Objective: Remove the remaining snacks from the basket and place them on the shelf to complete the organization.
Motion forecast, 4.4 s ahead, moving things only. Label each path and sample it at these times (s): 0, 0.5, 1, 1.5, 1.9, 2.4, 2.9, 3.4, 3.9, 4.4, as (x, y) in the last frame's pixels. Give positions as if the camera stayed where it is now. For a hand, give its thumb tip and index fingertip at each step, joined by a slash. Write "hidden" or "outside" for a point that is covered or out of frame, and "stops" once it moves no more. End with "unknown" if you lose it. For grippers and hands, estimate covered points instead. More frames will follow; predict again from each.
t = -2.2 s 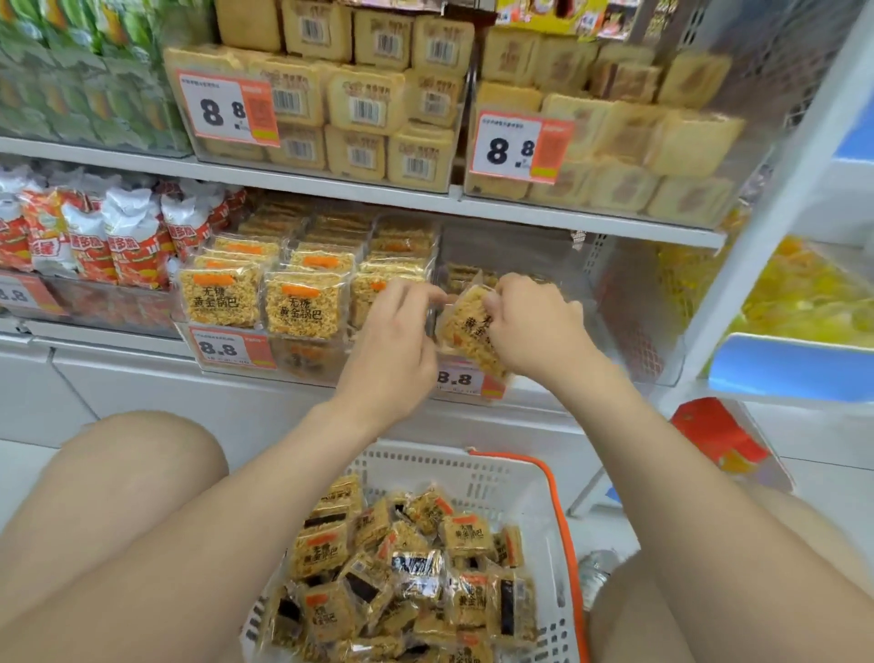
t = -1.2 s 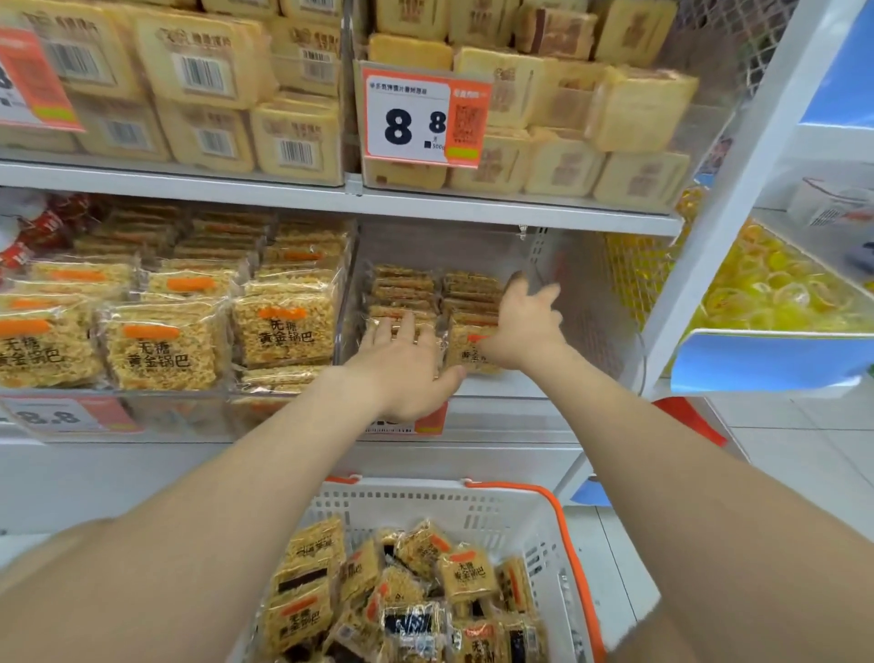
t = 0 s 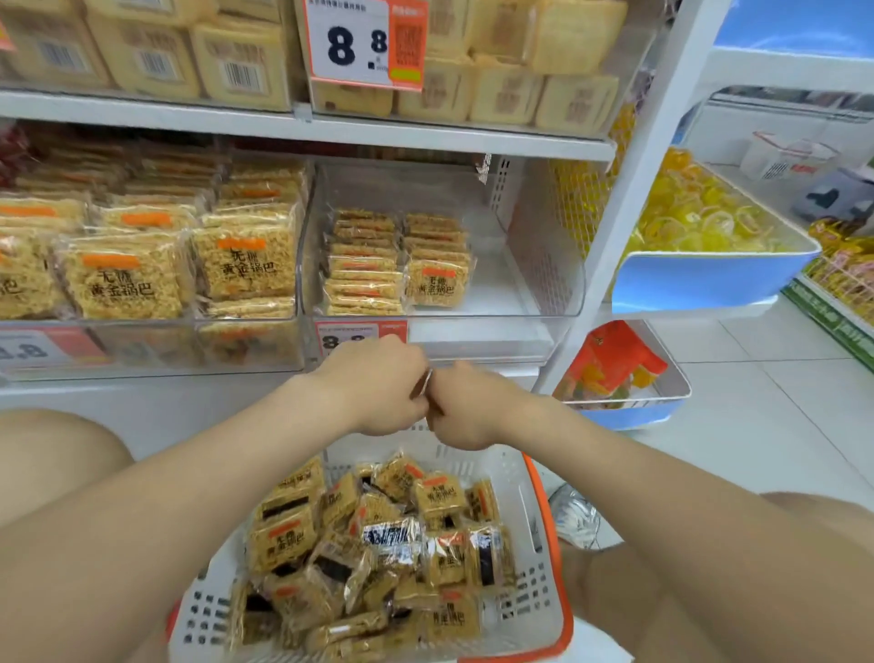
rice cracker pack with orange label: (489, 558) (489, 558) (489, 570) (404, 485) (428, 376) (432, 276) (449, 249) (435, 285) stops
left hand: (421, 395)/(404, 398) (414, 474)/(410, 474) (421, 465)/(418, 473) (392, 461)/(408, 446) (413, 399)/(421, 366) (406, 270)/(405, 265) (415, 260)/(400, 226) (408, 297)/(386, 282) (431, 324)/(390, 270) (433, 328)/(387, 274)
right hand: (445, 409)/(447, 417) (503, 546)/(457, 530) (490, 549)/(475, 523) (426, 467)/(418, 462) (459, 361)/(447, 389) (468, 272)/(463, 294) (460, 252)/(456, 226) (456, 294)/(458, 275) (459, 273)/(493, 259) (468, 266)/(499, 260)

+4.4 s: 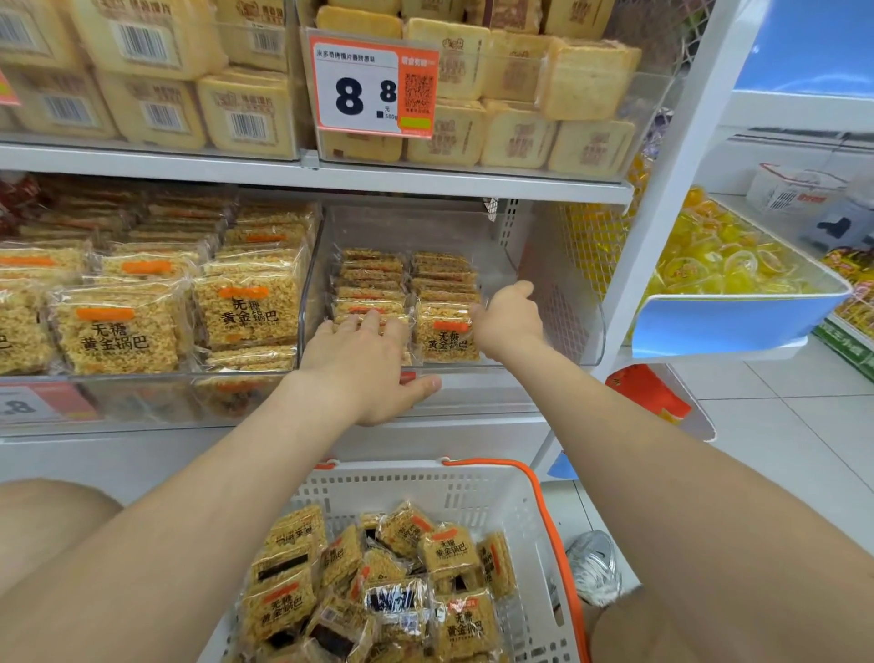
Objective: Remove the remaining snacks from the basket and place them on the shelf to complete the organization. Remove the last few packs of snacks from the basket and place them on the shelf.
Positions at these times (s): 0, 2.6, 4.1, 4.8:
rice cracker pack with orange label: (399, 608) hidden (442, 290) (447, 336)
left hand: (443, 377)/(394, 318) (375, 487)/(400, 487) (445, 302)/(418, 284) (417, 397)/(395, 334)
right hand: (479, 307)/(511, 301) (400, 649)/(402, 658) (457, 278)/(458, 275) (471, 338)/(459, 311)

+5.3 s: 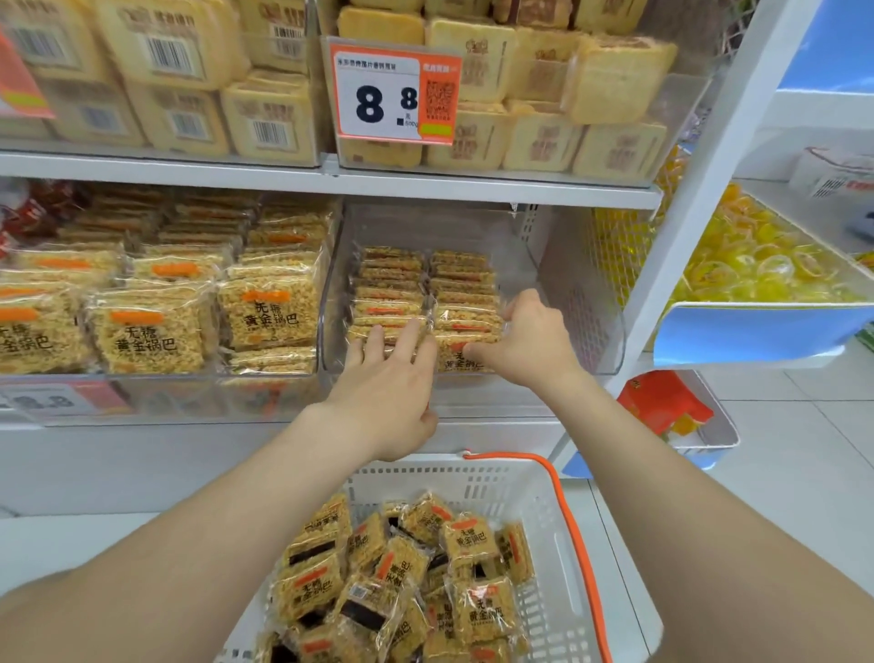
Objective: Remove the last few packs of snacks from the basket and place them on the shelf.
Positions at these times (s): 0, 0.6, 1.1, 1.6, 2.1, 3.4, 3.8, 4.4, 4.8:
rice cracker pack with orange label: (325, 648) (325, 648) (325, 648) (319, 602) (312, 551) (464, 361) (468, 371) stops
left hand: (433, 408)/(431, 336) (437, 400)/(436, 366) (348, 542)/(349, 551) unknown
right hand: (461, 347)/(511, 317) (510, 355)/(480, 368) (417, 568)/(415, 588) unknown

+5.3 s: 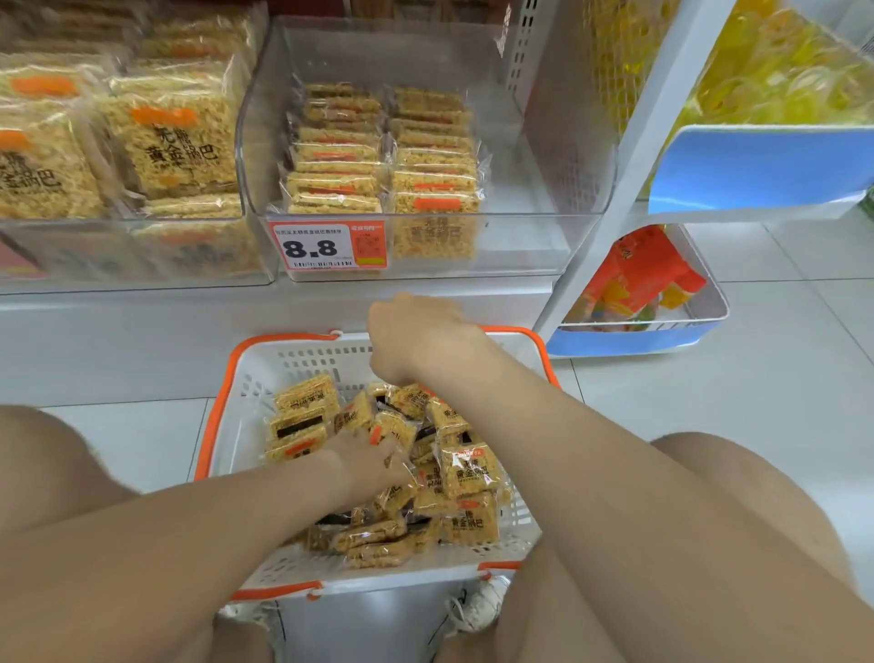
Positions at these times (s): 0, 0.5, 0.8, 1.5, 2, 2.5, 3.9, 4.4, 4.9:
rice cracker pack with orange label: (382, 478) (387, 446) (395, 433) (425, 236) (428, 182) (432, 182) (445, 237) stops
rice cracker pack with orange label: (468, 468) (468, 468) (468, 468) (468, 468) (468, 468) (468, 468) (468, 468) (466, 475) (460, 423)
left hand: (350, 480)/(404, 471) (350, 455)/(382, 454) (386, 420)/(420, 394) (385, 195)/(403, 159) (383, 129)/(391, 125) (351, 190)/(372, 207) (400, 307)/(410, 303) (374, 393)/(392, 400) (385, 396)/(414, 395)
right hand: (403, 342)/(397, 346) (406, 337)/(405, 348) (430, 328)/(430, 338) (433, 182)/(432, 196) (453, 141)/(440, 121) (473, 149)/(465, 128) (467, 360)/(457, 372) (466, 457)/(449, 438) (468, 451)/(463, 451)

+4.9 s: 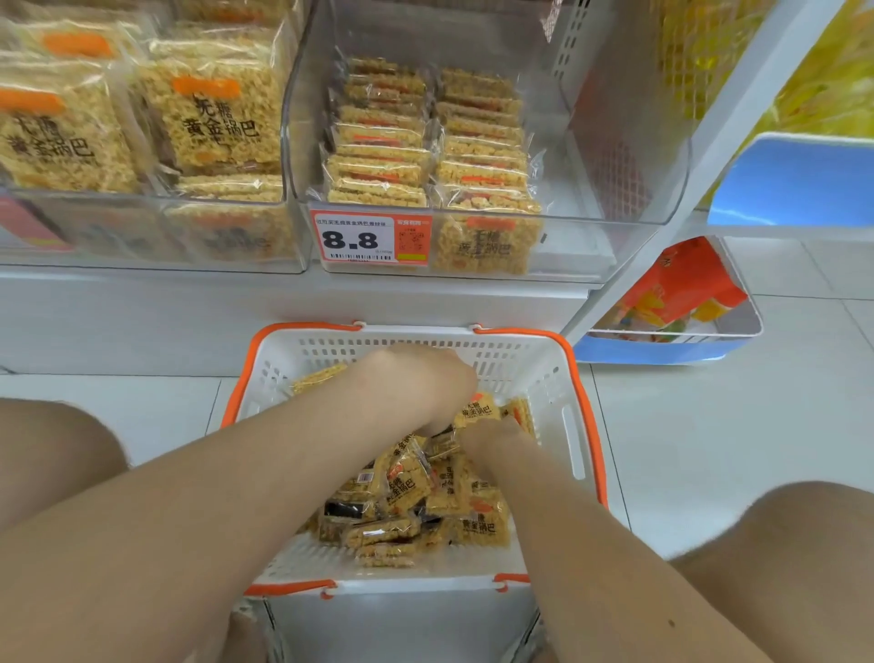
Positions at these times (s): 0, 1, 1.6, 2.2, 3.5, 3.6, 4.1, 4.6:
rice cracker pack with orange label: (484, 443) (521, 229) (569, 37) (540, 56) (532, 83) (533, 87) (534, 91) (547, 100)
left hand: (413, 396)/(440, 395) (476, 197)/(475, 160) (521, 155)/(484, 124) (513, 162)/(471, 115) (511, 162)/(469, 119) (511, 161)/(469, 120) (511, 163)/(470, 119) (508, 145)/(471, 153)
right hand: (487, 453)/(481, 451) (520, 213)/(501, 182) (602, 68)/(598, 16) (571, 81)/(561, 22) (581, 91)/(559, 70) (582, 97)/(557, 81) (550, 106)/(563, 92) (551, 130)/(536, 133)

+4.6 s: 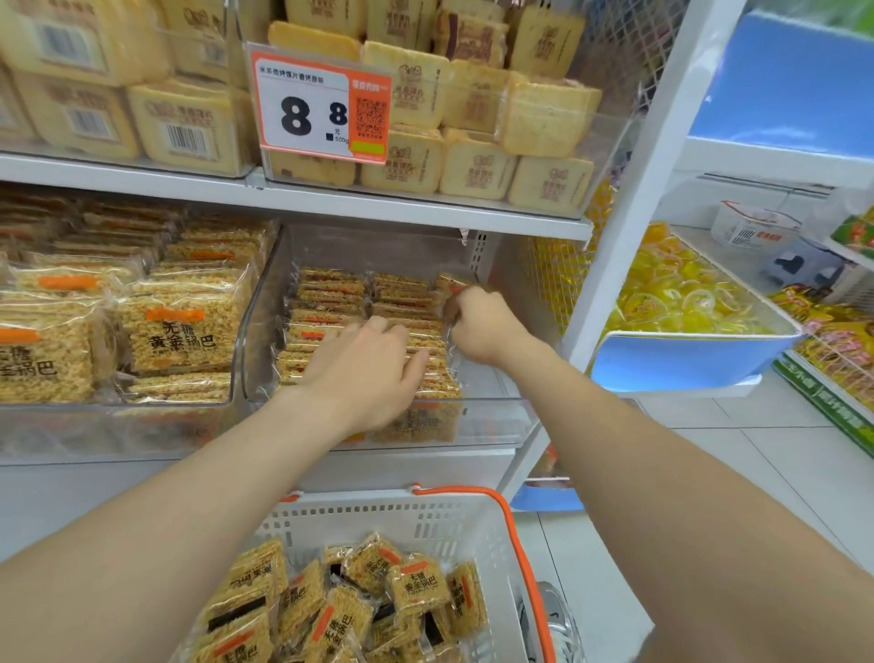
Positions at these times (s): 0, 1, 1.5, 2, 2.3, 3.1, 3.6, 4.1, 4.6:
rice cracker pack with orange label: (417, 585) (414, 585) (407, 589) (353, 516) (356, 494) (452, 289) (454, 286) (459, 288) (450, 296)
left hand: (424, 348)/(398, 349) (334, 546)/(362, 541) (328, 546)/(363, 540) (349, 505)/(339, 521) (338, 462)/(343, 470) (418, 332)/(413, 286) (444, 310)/(433, 296) (445, 320)/(418, 285) (441, 321)/(423, 285)
right hand: (463, 326)/(453, 325) (415, 569)/(426, 557) (398, 620)/(431, 527) (302, 560)/(371, 498) (342, 553)/(357, 430) (479, 296)/(482, 257) (481, 273)/(475, 249) (488, 286)/(462, 250) (479, 300)/(461, 264)

